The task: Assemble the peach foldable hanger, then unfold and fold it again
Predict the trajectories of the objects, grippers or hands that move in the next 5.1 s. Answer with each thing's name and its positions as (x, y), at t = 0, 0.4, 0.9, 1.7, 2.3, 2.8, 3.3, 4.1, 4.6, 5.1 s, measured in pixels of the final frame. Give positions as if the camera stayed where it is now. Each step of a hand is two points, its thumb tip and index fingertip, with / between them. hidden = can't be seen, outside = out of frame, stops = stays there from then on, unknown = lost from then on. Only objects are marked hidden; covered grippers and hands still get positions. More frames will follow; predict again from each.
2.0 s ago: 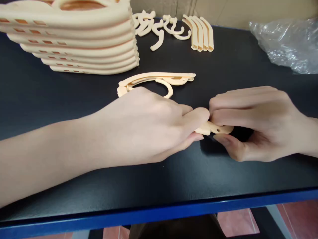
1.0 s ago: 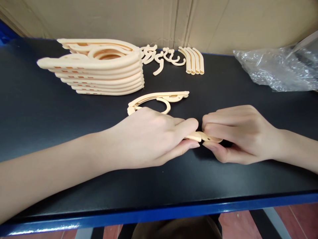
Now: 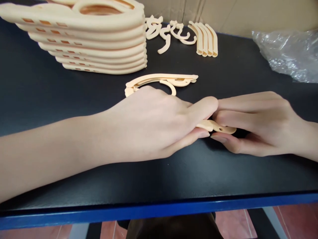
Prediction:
peach foldable hanger: (159, 90) (159, 88) (158, 87) (157, 89) (156, 88) (155, 84) (151, 82) (146, 82) (147, 83) (146, 84)
left hand: (204, 128)/(188, 126) (199, 127)/(196, 117) (188, 127)/(184, 126) (192, 128)/(189, 123) (202, 121)/(190, 125) (195, 123)/(186, 125) (200, 127)/(184, 131) (201, 125)/(186, 132) (214, 127)/(188, 128) (218, 129)/(189, 129)
right hand: (214, 133)/(233, 136) (212, 133)/(234, 137) (211, 132)/(229, 137) (210, 133)/(232, 137) (209, 133)/(226, 137) (209, 135)/(226, 136) (212, 135)/(224, 134) (207, 134)/(219, 133) (224, 130)/(229, 135) (223, 130)/(227, 133)

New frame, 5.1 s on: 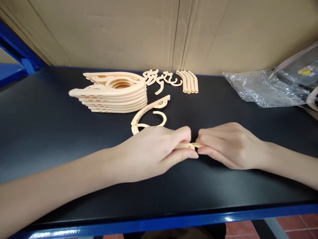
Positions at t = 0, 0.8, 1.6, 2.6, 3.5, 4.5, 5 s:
peach foldable hanger: (148, 123) (147, 126) (143, 128) (180, 124) (201, 147) (206, 136) (208, 150)
left hand: (197, 152)/(176, 153) (190, 150)/(178, 151) (188, 147)/(183, 151) (189, 148)/(206, 136) (173, 148)/(205, 144) (183, 149)/(188, 150) (186, 147)/(192, 141)
right hand: (199, 153)/(208, 153) (197, 154)/(199, 148) (192, 153)/(195, 149) (234, 127)/(234, 127) (217, 120)/(212, 127) unknown

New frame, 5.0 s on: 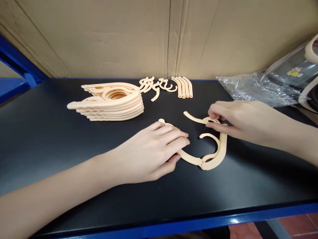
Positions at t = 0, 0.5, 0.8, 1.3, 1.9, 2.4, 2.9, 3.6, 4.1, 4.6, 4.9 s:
peach foldable hanger: (204, 154) (202, 140) (202, 137) (208, 149) (207, 149) (199, 145) (199, 131) (192, 131) (184, 132) (182, 132) (181, 130)
left hand: (180, 152)/(187, 146) (177, 143)/(178, 138) (175, 141)/(175, 138) (178, 146)/(182, 141) (180, 147)/(180, 140) (178, 147)/(176, 138) (173, 143)/(179, 141) (174, 142)/(180, 140) (176, 143)/(182, 136) (176, 143)/(184, 136) (175, 142)/(180, 134)
right hand: (208, 124)/(217, 123) (218, 119)/(215, 118) (220, 121)/(215, 122) (212, 129)/(216, 138) (218, 163)/(202, 140) (211, 153)/(200, 145) (208, 132)/(199, 131) (206, 123)/(198, 121) (205, 132)/(192, 133) (203, 141)/(192, 134) (203, 140)/(191, 133)

